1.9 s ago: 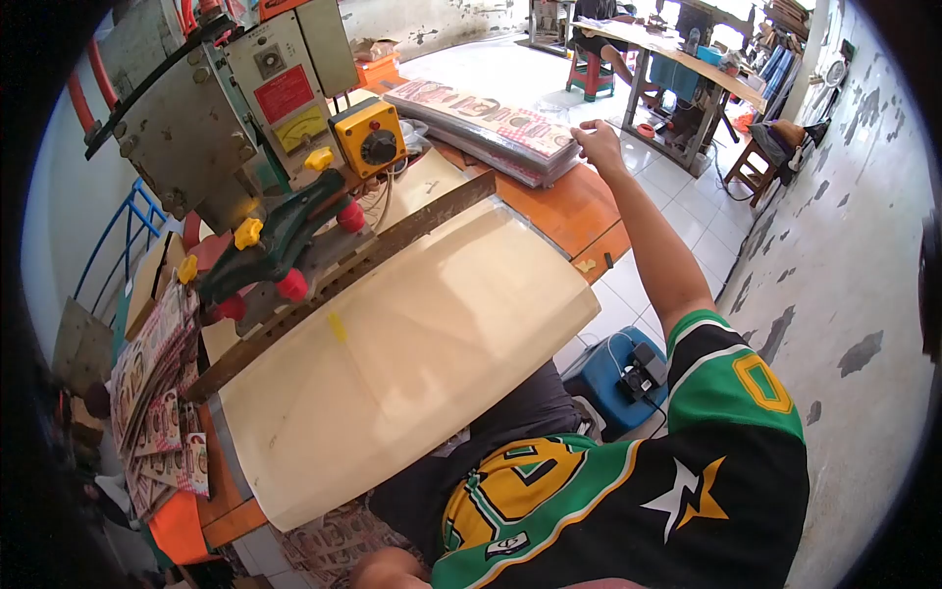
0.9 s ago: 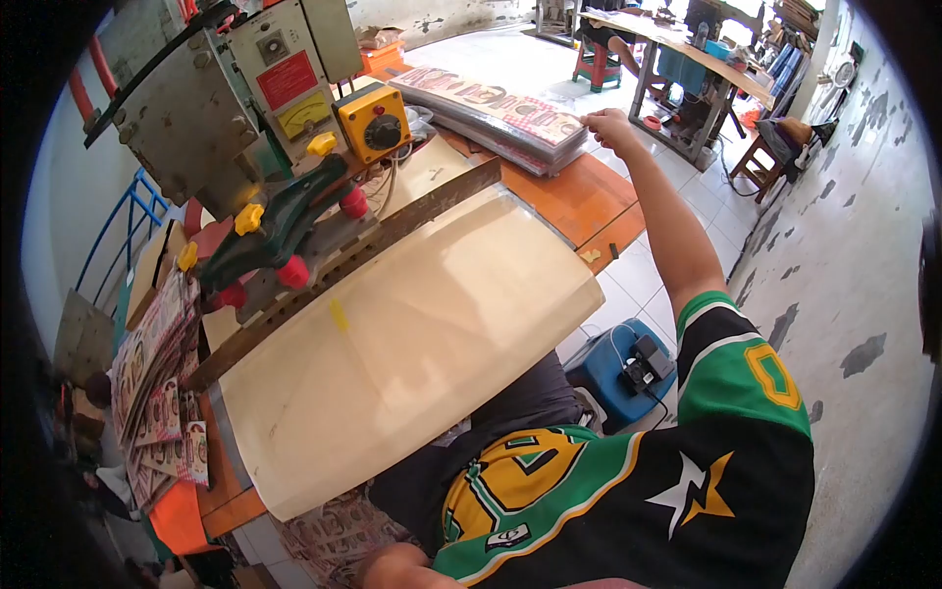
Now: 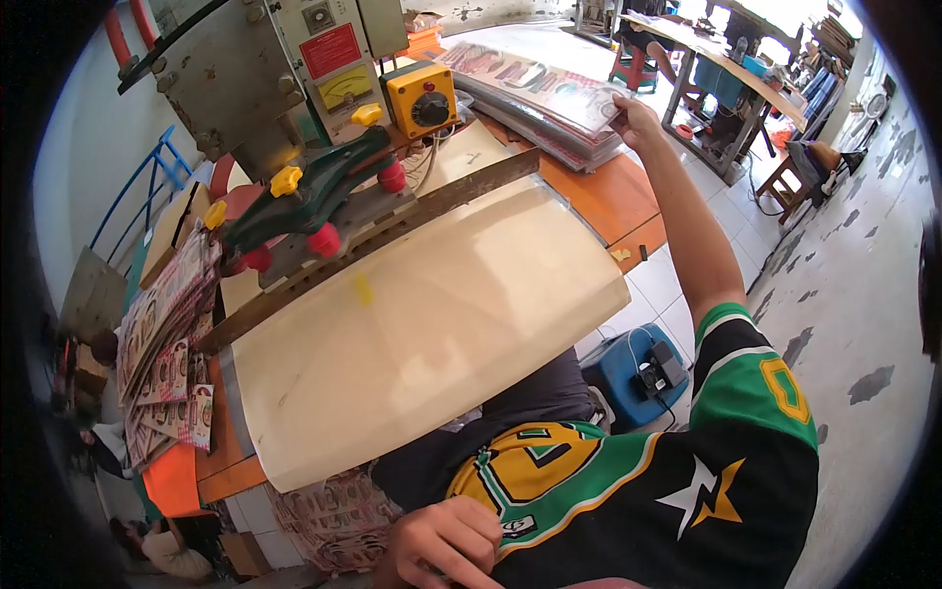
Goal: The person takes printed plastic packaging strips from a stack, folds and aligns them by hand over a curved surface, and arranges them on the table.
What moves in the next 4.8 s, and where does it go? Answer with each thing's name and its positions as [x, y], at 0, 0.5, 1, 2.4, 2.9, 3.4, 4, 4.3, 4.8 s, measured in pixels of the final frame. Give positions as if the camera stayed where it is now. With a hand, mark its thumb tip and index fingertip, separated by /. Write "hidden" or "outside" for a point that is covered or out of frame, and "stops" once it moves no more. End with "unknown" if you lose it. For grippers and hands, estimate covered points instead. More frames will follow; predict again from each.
printed plastic packaging strip: [530, 81] [608, 64] [470, 232] [418, 318] [422, 316] [421, 321] [413, 309] [406, 310] [401, 293]
left hand: outside [420, 588]/[464, 565] [259, 453]/[276, 403] [229, 395]/[234, 377] [233, 372]/[241, 365] [227, 381]/[237, 376] [236, 402]/[236, 399] [251, 406]/[250, 401] [253, 378]/[253, 358]
right hand: [613, 91]/[610, 94] [722, 134]/[715, 124] [720, 211]/[704, 195] [535, 194]/[515, 193] [544, 194]/[526, 198] [546, 192]/[527, 198] [555, 224]/[551, 230] [551, 236]/[551, 239] [525, 225]/[523, 214]

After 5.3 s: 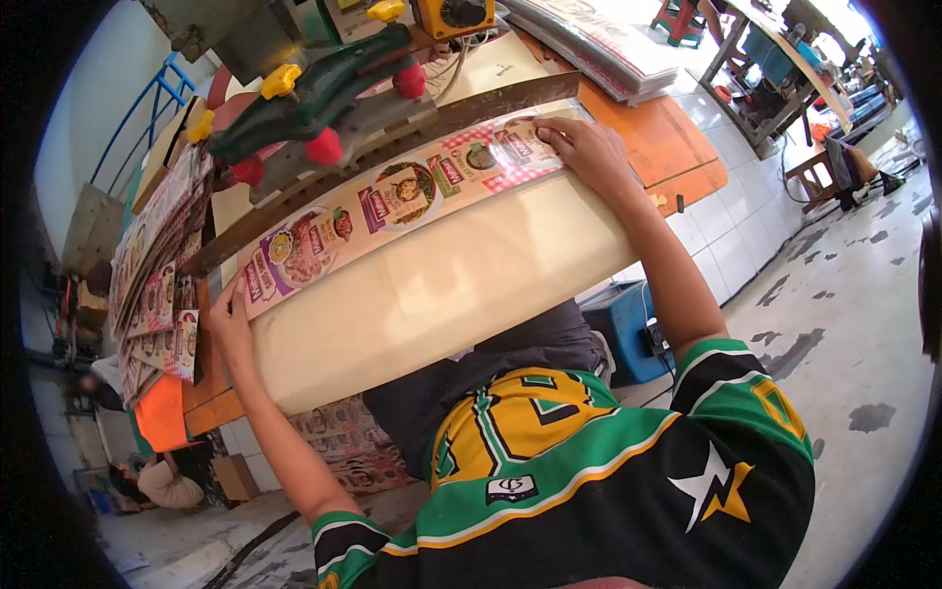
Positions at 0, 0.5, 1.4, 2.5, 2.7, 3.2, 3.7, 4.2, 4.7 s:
left hand: [238, 281]/[239, 272] [238, 283]/[239, 271] [238, 281]/[239, 273] [240, 282]/[241, 272] [238, 280]/[239, 270] [238, 283]/[240, 273] [241, 296]/[240, 284] [246, 314]/[242, 300] [247, 315]/[244, 300]
right hand: [544, 132]/[544, 125] [545, 133]/[544, 127] [543, 134]/[544, 127] [545, 131]/[545, 125] [546, 133]/[548, 126] [546, 133]/[546, 125] [551, 137]/[547, 128] [560, 147]/[554, 137] [560, 147]/[555, 137]

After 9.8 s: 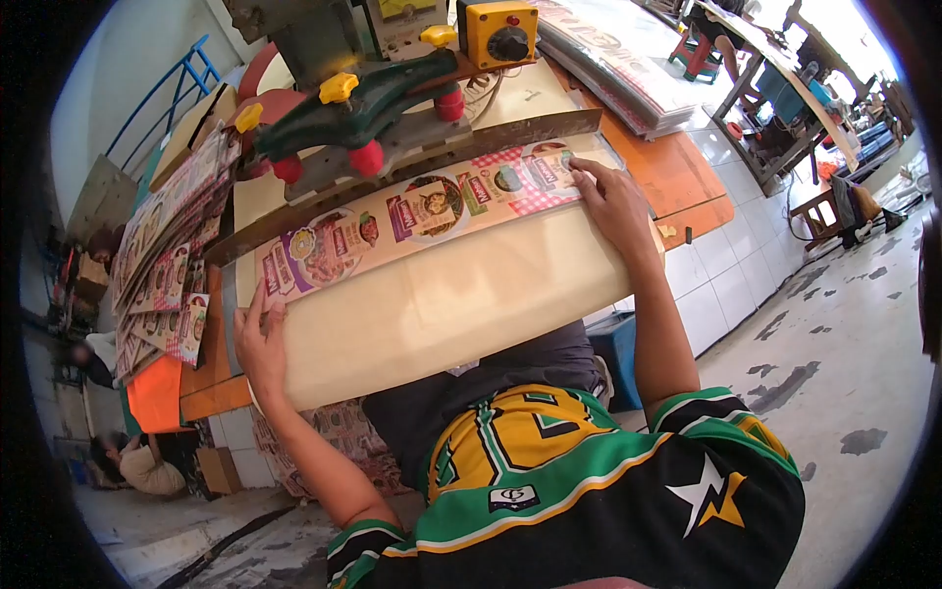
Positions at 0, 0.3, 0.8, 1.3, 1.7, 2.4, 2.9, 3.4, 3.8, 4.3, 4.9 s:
printed plastic packaging strip: [424, 209] [423, 209] [423, 209] [423, 212] [423, 212] [425, 219] [433, 229] [426, 222] stops
left hand: [281, 302]/[260, 282] [278, 302]/[257, 282] [278, 300]/[261, 279] [276, 301]/[259, 281] [273, 304]/[254, 286] [262, 306]/[255, 296] [250, 304]/[257, 305] [250, 321]/[236, 305] [241, 332]/[225, 313] [232, 338]/[220, 318] [231, 337]/[218, 321]
right hand: [580, 176]/[578, 165] [581, 177]/[579, 163] [580, 176]/[575, 165] [581, 174]/[578, 164] [585, 175]/[582, 160] [595, 177]/[585, 159] [604, 166]/[606, 138] [620, 161]/[614, 141] [618, 167]/[602, 176] stops

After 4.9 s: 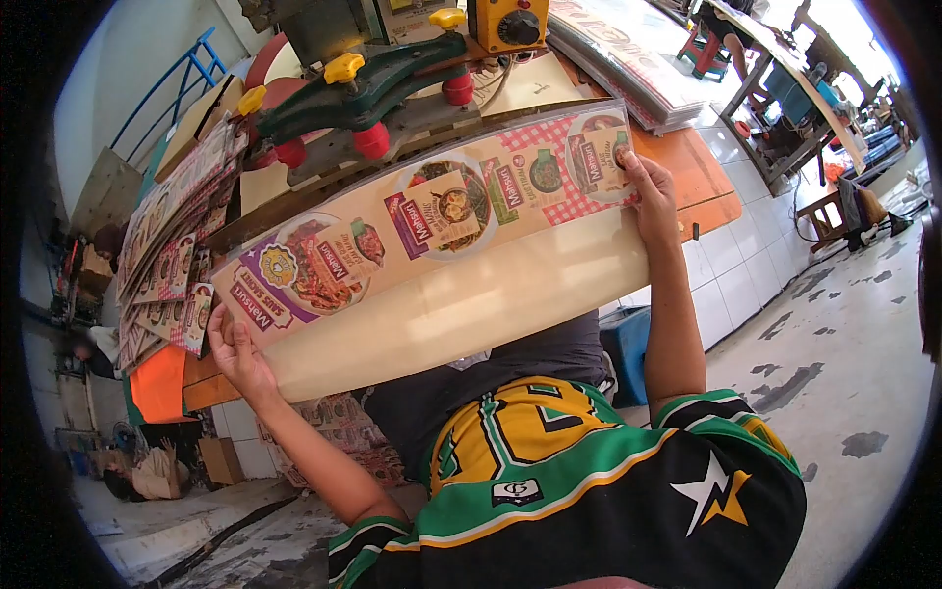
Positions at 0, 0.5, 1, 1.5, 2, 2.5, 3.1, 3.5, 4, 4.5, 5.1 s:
printed plastic packaging strip: [430, 212] [433, 239] [436, 252] [444, 252] [445, 252] [446, 254] [444, 268] [464, 328] [448, 351] [452, 351] [471, 338]
left hand: [235, 323]/[222, 307] [233, 311]/[237, 311] [231, 317]/[240, 311] [234, 318]/[244, 325] [234, 318]/[244, 332] [234, 317]/[245, 331] [227, 333]/[242, 339] [315, 443]/[313, 431] [398, 366]/[392, 360] [450, 269]/[445, 271] [425, 267]/[439, 264]
right hand: [631, 157]/[610, 161] [623, 161]/[612, 178] [614, 162]/[607, 180] [609, 161]/[604, 171] [606, 161]/[601, 169] [606, 163]/[598, 173] [601, 170]/[589, 162] [594, 185]/[577, 180] [522, 269]/[534, 256] [485, 305]/[498, 283] [461, 320]/[450, 293]

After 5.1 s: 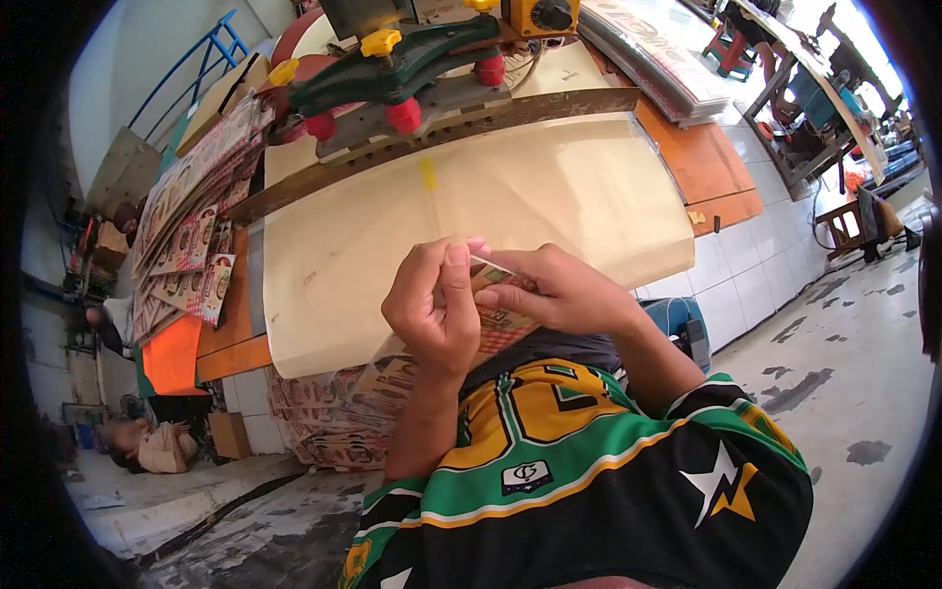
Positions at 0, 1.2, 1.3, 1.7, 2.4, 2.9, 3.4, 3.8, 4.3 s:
printed plastic packaging strip: [497, 317] [631, 290] [635, 252] [610, 236] [530, 270] [516, 365] [501, 410] [572, 306] [578, 222]
left hand: [456, 245]/[469, 243] [151, 418]/[151, 417] [142, 395]/[144, 393] [292, 308]/[309, 310] [240, 315]/[252, 300] [221, 362]/[227, 357] [205, 394]/[209, 389] [225, 428]/[237, 425] [368, 391]/[365, 384]
right hand: [488, 299]/[477, 272] [799, 177]/[782, 167] [798, 166]/[782, 154] [781, 164]/[766, 148] [750, 226]/[732, 199] [707, 343]/[670, 316] [663, 392]/[611, 372] [775, 271]/[767, 232] [764, 228]/[755, 204]

